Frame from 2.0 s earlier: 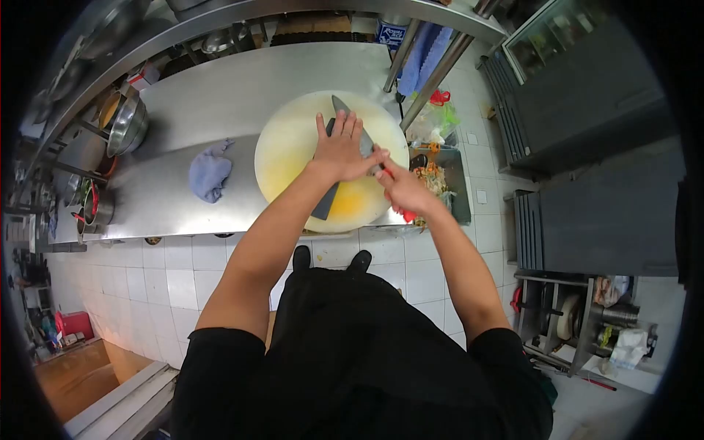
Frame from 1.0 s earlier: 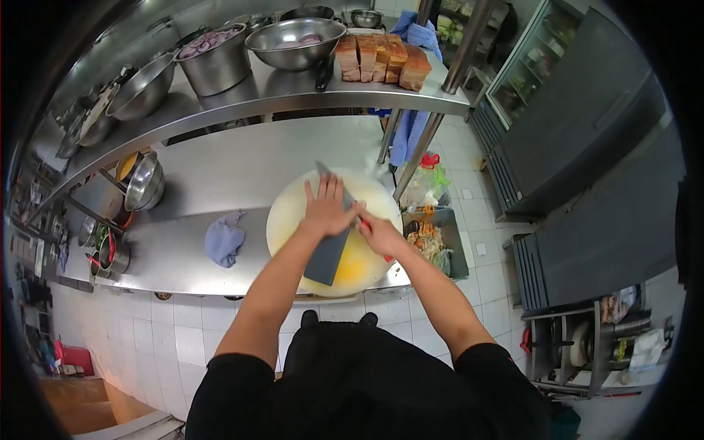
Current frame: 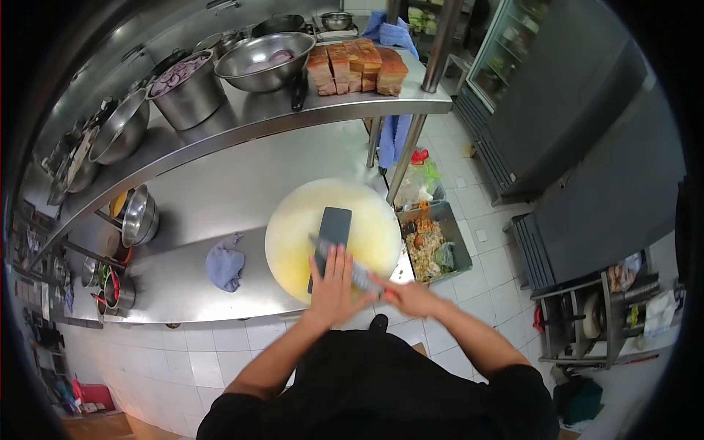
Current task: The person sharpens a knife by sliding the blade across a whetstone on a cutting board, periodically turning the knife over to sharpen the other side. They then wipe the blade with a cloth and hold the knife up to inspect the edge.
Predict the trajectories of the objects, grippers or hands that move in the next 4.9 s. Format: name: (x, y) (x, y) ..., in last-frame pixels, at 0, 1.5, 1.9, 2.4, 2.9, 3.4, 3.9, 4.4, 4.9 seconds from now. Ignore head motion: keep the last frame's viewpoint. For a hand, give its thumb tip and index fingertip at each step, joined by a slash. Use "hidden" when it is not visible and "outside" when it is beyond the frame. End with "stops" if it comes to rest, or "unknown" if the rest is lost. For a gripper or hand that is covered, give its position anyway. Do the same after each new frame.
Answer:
red-handled chef's knife: (362, 277) (381, 304) (375, 258) (379, 261) (378, 258) (368, 244) (368, 238) (351, 216) (344, 218)
left hand: (373, 289)/(345, 249) (386, 320)/(365, 271) (386, 273)/(360, 230) unknown
right hand: (382, 293)/(369, 270) (402, 315)/(389, 289) (395, 279)/(387, 255) (398, 284)/(390, 259) (395, 281)/(388, 255) (383, 268)/(378, 243) (382, 266)/(378, 241) (360, 239)/(358, 216) (356, 242)/(354, 222)

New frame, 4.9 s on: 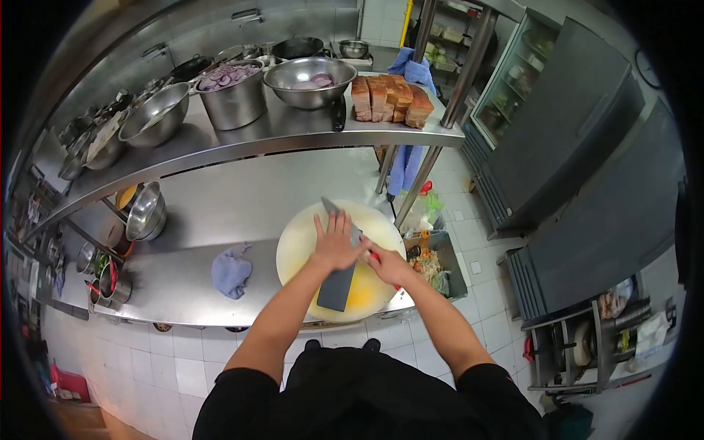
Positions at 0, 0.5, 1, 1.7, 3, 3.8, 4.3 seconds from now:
red-handled chef's knife: (356, 236) (361, 267) (364, 297) (361, 248) (360, 240) (368, 308) (365, 302)
left hand: (369, 246)/(345, 216) (371, 278)/(347, 239) (371, 304)/(350, 262) (373, 259)/(352, 225) unknown
right hand: (366, 259)/(365, 242) (375, 284)/(368, 262) (378, 309)/(370, 285) (371, 269)/(368, 248) (362, 262)/(364, 243) (387, 313)/(376, 290) (380, 310)/(372, 287)

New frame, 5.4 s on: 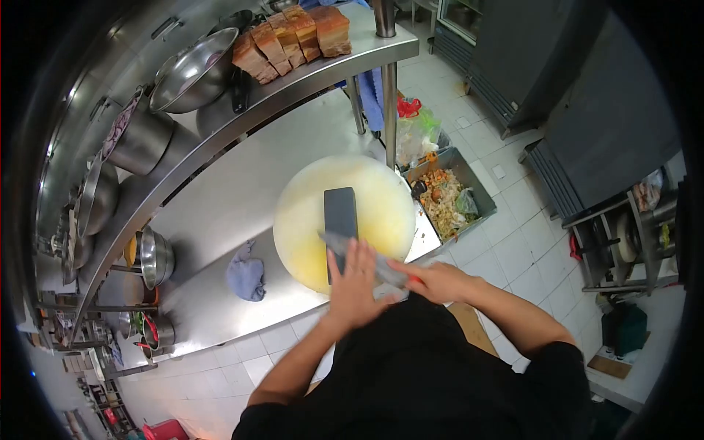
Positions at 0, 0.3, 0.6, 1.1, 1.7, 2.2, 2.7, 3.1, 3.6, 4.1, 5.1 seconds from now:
red-handled chef's knife: (386, 271) (364, 204) (403, 281) (408, 279) (401, 237) (398, 234) (363, 212) (362, 205) (355, 205) (353, 251) (393, 268)
left hand: (396, 281)/(366, 236) (383, 214)/(351, 182) (409, 298)/(382, 249) (419, 304)/(389, 253) (417, 261)/(384, 214) (417, 259)/(383, 212) (377, 218)/(340, 191) (385, 213)/(347, 182) (378, 224)/(351, 186) (367, 275)/(340, 230) (404, 291)/(375, 245)
right hand: (403, 278)/(388, 253) (379, 223)/(371, 198) (425, 288)/(405, 265) (432, 289)/(412, 264) (425, 257)/(408, 232) (421, 256)/(408, 231) (378, 227)/(367, 208) (376, 227)/(375, 218) (374, 229)/(375, 204) (364, 266)/(348, 240) (418, 281)/(401, 255)

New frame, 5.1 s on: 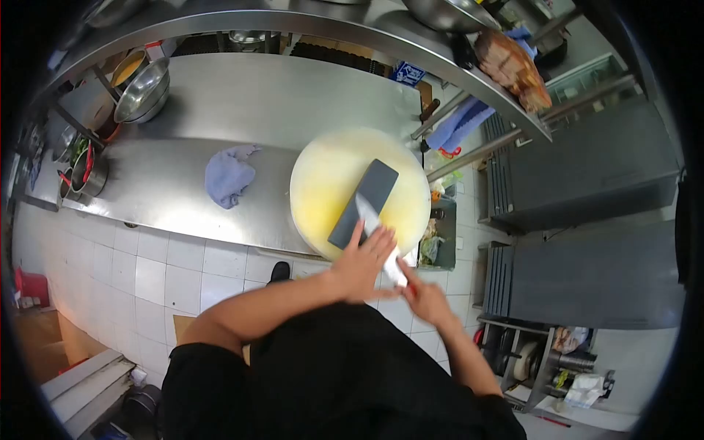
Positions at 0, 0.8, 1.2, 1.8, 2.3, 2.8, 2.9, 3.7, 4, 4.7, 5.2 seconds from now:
red-handled chef's knife: (392, 262) (406, 254) (410, 250) (405, 270) (400, 246) (384, 246) (391, 197) (392, 195) (391, 233) (407, 219) (412, 230)
left hand: (395, 287)/(393, 234) (412, 276)/(405, 223) (416, 268)/(407, 218) (411, 290)/(404, 239) (409, 263)/(397, 214) (395, 260)/(382, 210) (404, 214)/(389, 170) (405, 212)/(390, 169) (401, 253)/(389, 205) (417, 240)/(407, 193) (419, 254)/(412, 205)
right hand: (401, 285)/(400, 255) (410, 272)/(414, 244) (412, 270)/(417, 240) (410, 283)/(413, 256) (401, 265)/(406, 236) (389, 262)/(390, 233) (393, 219)/(395, 195) (390, 218)/(393, 197) (395, 253)/(396, 228) (407, 244)/(411, 220) (414, 253)/(419, 225)

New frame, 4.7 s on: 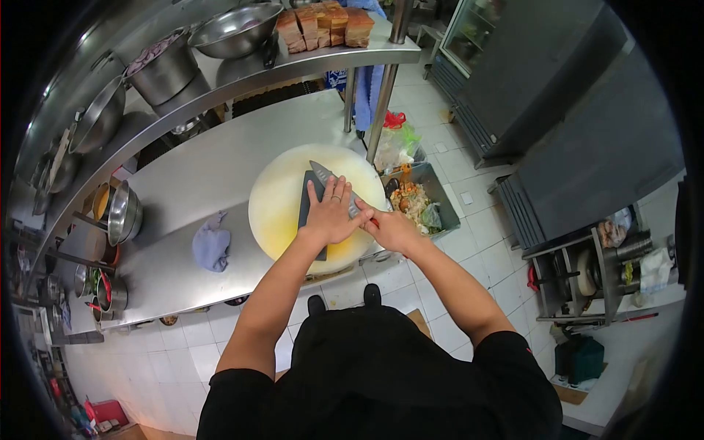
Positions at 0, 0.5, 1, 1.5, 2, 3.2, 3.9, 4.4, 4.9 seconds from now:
red-handled chef's knife: (354, 206) (362, 212) (359, 212) (365, 224) (356, 224) (314, 147) (351, 230) (365, 242) (357, 213)
left hand: (371, 219)/(344, 184) (380, 231)/(354, 191) (376, 224)/(348, 189) (381, 239)/(351, 200) (373, 234)/(343, 197) (320, 136)/(293, 114) (356, 251)/(331, 209) (372, 265)/(344, 223) (366, 234)/(337, 198)
right hand: (364, 227)/(360, 204) (373, 232)/(366, 205) (371, 231)/(365, 208) (375, 240)/(368, 214) (369, 242)/(362, 219) (339, 165)/(331, 137) (382, 260)/(364, 231) (394, 273)/(374, 243) (388, 255)/(369, 225)

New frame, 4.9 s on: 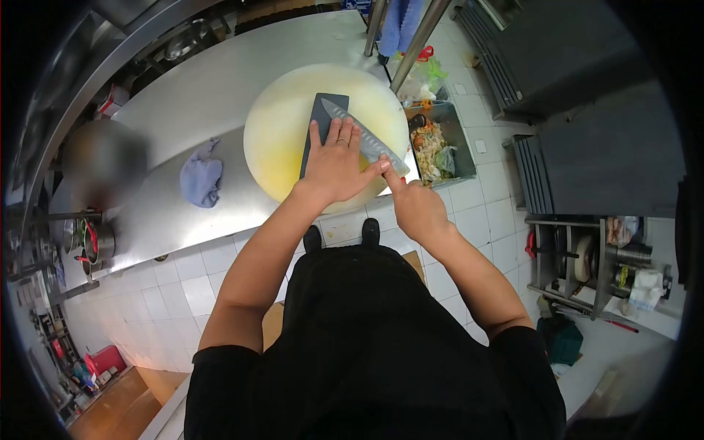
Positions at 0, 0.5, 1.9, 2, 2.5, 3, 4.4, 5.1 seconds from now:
red-handled chef's knife: (376, 150) (362, 131) (320, 135) (317, 110) (324, 105) (334, 112) (382, 153) (329, 123)
left hand: (386, 175)/(354, 128) (368, 145)/(335, 109) (334, 160)/(292, 123) (332, 130)/(290, 100) (334, 127)/(296, 95) (347, 138)/(310, 99) (390, 185)/(361, 132) (342, 145)/(303, 109)
right hand: (406, 202)/(389, 165) (386, 180)/(371, 143) (366, 165)/(335, 131) (361, 142)/(330, 109) (367, 138)/(335, 103) (377, 151)/(348, 113) (422, 200)/(400, 156) (374, 162)/(343, 123)

